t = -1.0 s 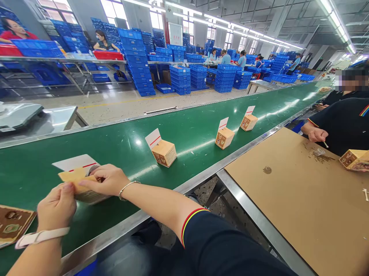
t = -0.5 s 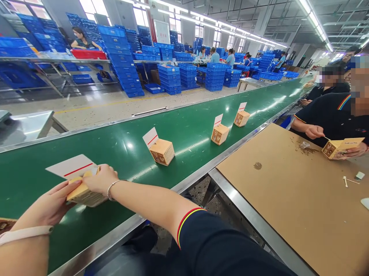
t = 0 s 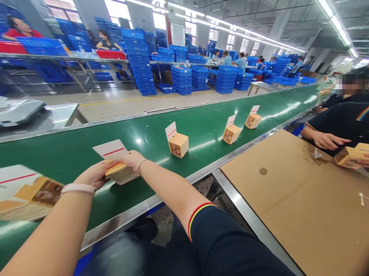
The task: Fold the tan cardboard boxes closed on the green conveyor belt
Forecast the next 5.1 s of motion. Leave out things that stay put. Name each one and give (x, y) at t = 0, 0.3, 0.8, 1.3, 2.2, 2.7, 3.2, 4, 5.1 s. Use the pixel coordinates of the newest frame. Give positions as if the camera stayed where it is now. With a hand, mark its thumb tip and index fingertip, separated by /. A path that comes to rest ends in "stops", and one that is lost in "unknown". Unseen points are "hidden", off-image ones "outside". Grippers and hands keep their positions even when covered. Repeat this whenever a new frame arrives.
tan cardboard box: (120, 170) (127, 166) (137, 158) (137, 156) (147, 157) (148, 158) (150, 158) (194, 141) (223, 120)
left hand: (128, 154)/(121, 161) (123, 159)/(121, 158) (97, 176)/(98, 179) (158, 160)/(151, 151) (171, 158)/(165, 147) (173, 157)/(173, 150) (175, 154)/(172, 149) (199, 147)/(196, 141) (191, 151)/(179, 139)
right hand: (110, 163)/(122, 160) (125, 157)/(134, 154) (151, 150)/(152, 147) (163, 143)/(161, 144) (160, 147)/(158, 146) (171, 143)/(165, 147) (171, 148)/(167, 146) unknown

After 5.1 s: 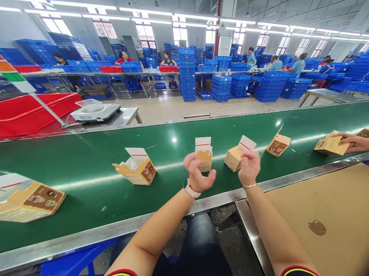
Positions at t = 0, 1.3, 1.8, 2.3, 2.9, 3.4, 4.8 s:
tan cardboard box: (204, 159) (222, 154) (230, 151) stops
tan cardboard box: (138, 170) (138, 170) (138, 170) (138, 170) (195, 158) (234, 155) (234, 155)
tan cardboard box: (32, 201) (32, 201) (32, 201) (32, 201) (32, 201) (32, 201) (149, 174)
left hand: (212, 169)/(202, 154) (223, 151)/(224, 150) (235, 154)/(233, 153) (186, 158)/(182, 146) (201, 148)/(199, 148) (198, 150)/(196, 146) (174, 163)/(176, 158)
right hand: (241, 157)/(242, 151) (224, 148)/(231, 148) (236, 144)/(242, 144) (205, 162)/(206, 150) (205, 148)/(210, 149) (218, 149)/(225, 148) (171, 160)/(174, 163)

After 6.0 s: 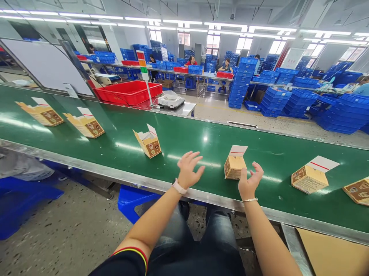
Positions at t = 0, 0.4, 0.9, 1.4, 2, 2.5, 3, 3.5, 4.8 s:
tan cardboard box: (149, 143) (149, 143) (197, 165) (207, 168) (217, 168) (225, 169) (236, 169) stops
left hand: (202, 166)/(201, 158) (155, 146)/(129, 136) (202, 176)/(197, 158) (211, 171)/(212, 165) (220, 176)/(219, 166) (227, 176)/(226, 167) (241, 200)/(240, 179) (242, 200)/(239, 185) (243, 197)/(236, 195)
right hand: (243, 169)/(251, 166) (233, 177)/(241, 170) (200, 175)/(205, 159) (211, 166)/(210, 169) (218, 165)/(223, 164) (230, 163)/(234, 165) (295, 186)/(258, 188) (308, 195)/(262, 191) (295, 179)/(258, 177)

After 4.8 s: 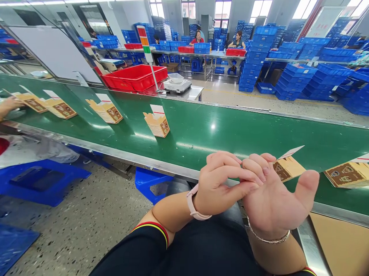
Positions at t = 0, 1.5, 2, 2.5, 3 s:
left hand: (261, 183)/(252, 180) (250, 180)/(235, 177) (249, 180)/(234, 180) (195, 152)/(187, 143) (190, 139)/(185, 135)
right hand: (322, 167)/(276, 164) (320, 165)/(271, 163) (314, 165)/(269, 163) (278, 157)/(249, 157) (212, 144)/(217, 137)

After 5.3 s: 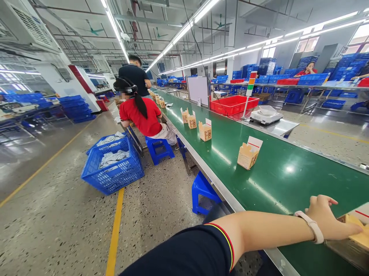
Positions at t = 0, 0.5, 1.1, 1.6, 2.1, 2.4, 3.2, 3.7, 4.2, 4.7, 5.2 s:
tan cardboard box: (355, 239) outside hidden hidden hidden hidden hidden hidden hidden hidden hidden
tan cardboard box: (248, 156) (248, 156) (248, 156) (277, 181) (296, 211) (303, 219) (341, 243) (361, 260) outside stops

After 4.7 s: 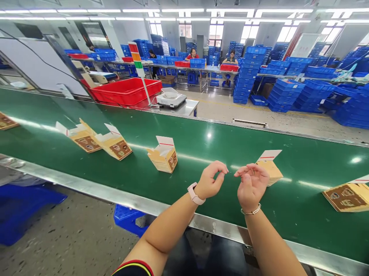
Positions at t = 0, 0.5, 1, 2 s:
left hand: (222, 172)/(225, 176) (225, 171)/(226, 172) (229, 173)/(227, 173) (228, 183)/(220, 183)
right hand: (246, 173)/(251, 169) (247, 181)/(255, 170) (244, 185)/(251, 172) (232, 195)/(236, 185)

